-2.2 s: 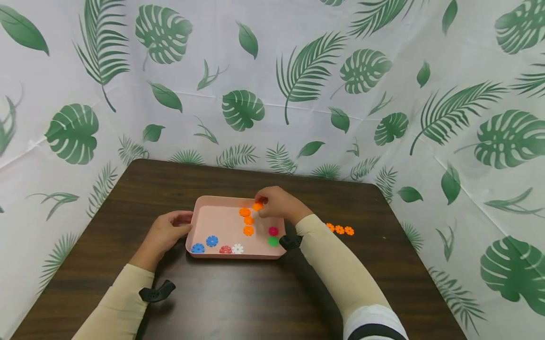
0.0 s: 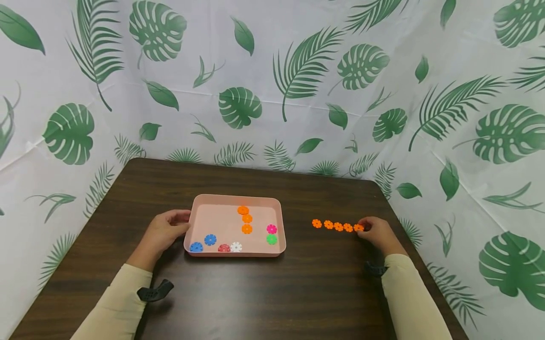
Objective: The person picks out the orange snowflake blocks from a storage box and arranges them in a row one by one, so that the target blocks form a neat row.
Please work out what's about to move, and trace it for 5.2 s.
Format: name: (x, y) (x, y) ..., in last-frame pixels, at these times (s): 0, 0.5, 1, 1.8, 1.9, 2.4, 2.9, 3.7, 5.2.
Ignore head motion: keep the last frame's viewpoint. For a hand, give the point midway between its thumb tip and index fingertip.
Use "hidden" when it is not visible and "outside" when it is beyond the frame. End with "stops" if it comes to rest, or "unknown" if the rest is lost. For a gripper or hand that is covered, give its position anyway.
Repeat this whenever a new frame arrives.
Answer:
orange snowflake block: (243, 210) (243, 210) (243, 210) (243, 210) (243, 210) (243, 210) (243, 210) (241, 210) (251, 202)
right hand: (360, 229) (361, 227) (357, 209) (311, 184) (301, 185) (261, 197) (246, 210) (243, 213) (252, 203)

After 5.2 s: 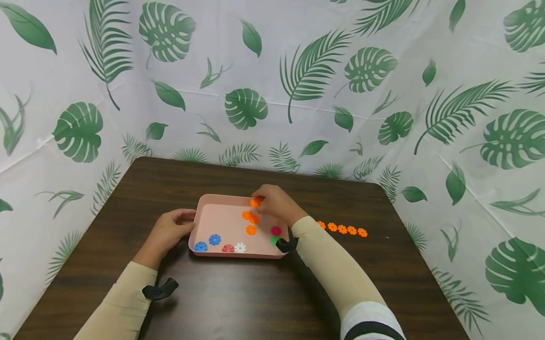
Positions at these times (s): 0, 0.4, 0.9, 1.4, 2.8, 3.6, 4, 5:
orange snowflake block: (255, 202) (299, 189) (358, 201) (376, 224) (372, 233) stops
right hand: (257, 204) (300, 192) (357, 202) (376, 225) (374, 233) (373, 225) (355, 204) (255, 207)

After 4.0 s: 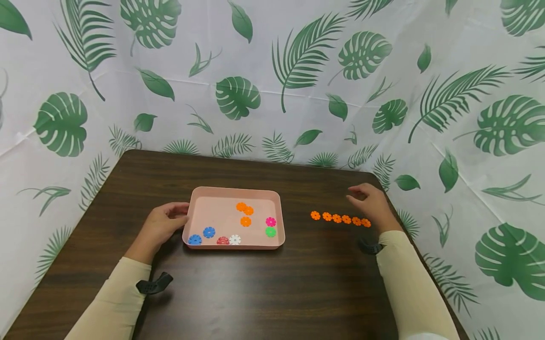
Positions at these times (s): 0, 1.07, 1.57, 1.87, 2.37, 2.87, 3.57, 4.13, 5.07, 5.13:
orange snowflake block: (241, 207) (241, 207) (240, 206) (240, 206) (241, 206) (244, 201) (304, 180) (330, 209) (320, 224) (319, 224)
right hand: (350, 194) (249, 199) (244, 208) (245, 209) (245, 211) (247, 203) (307, 182) (332, 210) (321, 226) (321, 226)

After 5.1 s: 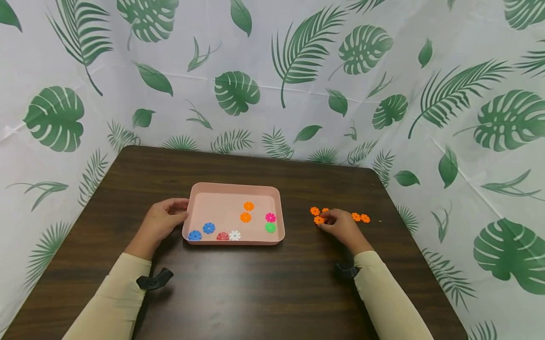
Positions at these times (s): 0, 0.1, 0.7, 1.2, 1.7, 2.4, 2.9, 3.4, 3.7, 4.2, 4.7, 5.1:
orange snowflake block: (249, 206) (249, 206) (249, 206) (249, 206) (249, 206) (249, 206) (247, 206) (247, 207) (249, 204) (276, 191) (319, 198) (334, 218)
right hand: (321, 222) (321, 222) (321, 222) (317, 205) (283, 192) (250, 204) (248, 207) (250, 209) (252, 206) (280, 194) (322, 201) (336, 218)

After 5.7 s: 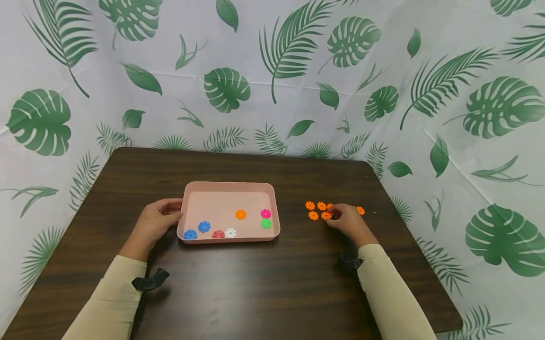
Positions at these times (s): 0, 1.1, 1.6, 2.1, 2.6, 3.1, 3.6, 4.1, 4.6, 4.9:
orange snowflake block: (241, 214) (241, 214) (241, 214) (241, 214) (241, 214) (239, 214) (239, 214) (240, 212) (256, 196) (277, 188)
right hand: (329, 217) (322, 204) (300, 191) (273, 190) (249, 201) (241, 213) (241, 215) (243, 214) (259, 199) (280, 190)

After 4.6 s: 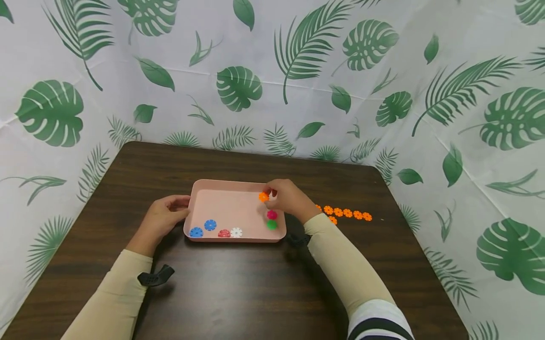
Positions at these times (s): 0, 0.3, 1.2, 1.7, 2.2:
orange snowflake block: (264, 196) (285, 189) (346, 210) (346, 222) hidden
right hand: (267, 200) (288, 192) (348, 211) (348, 224) unknown

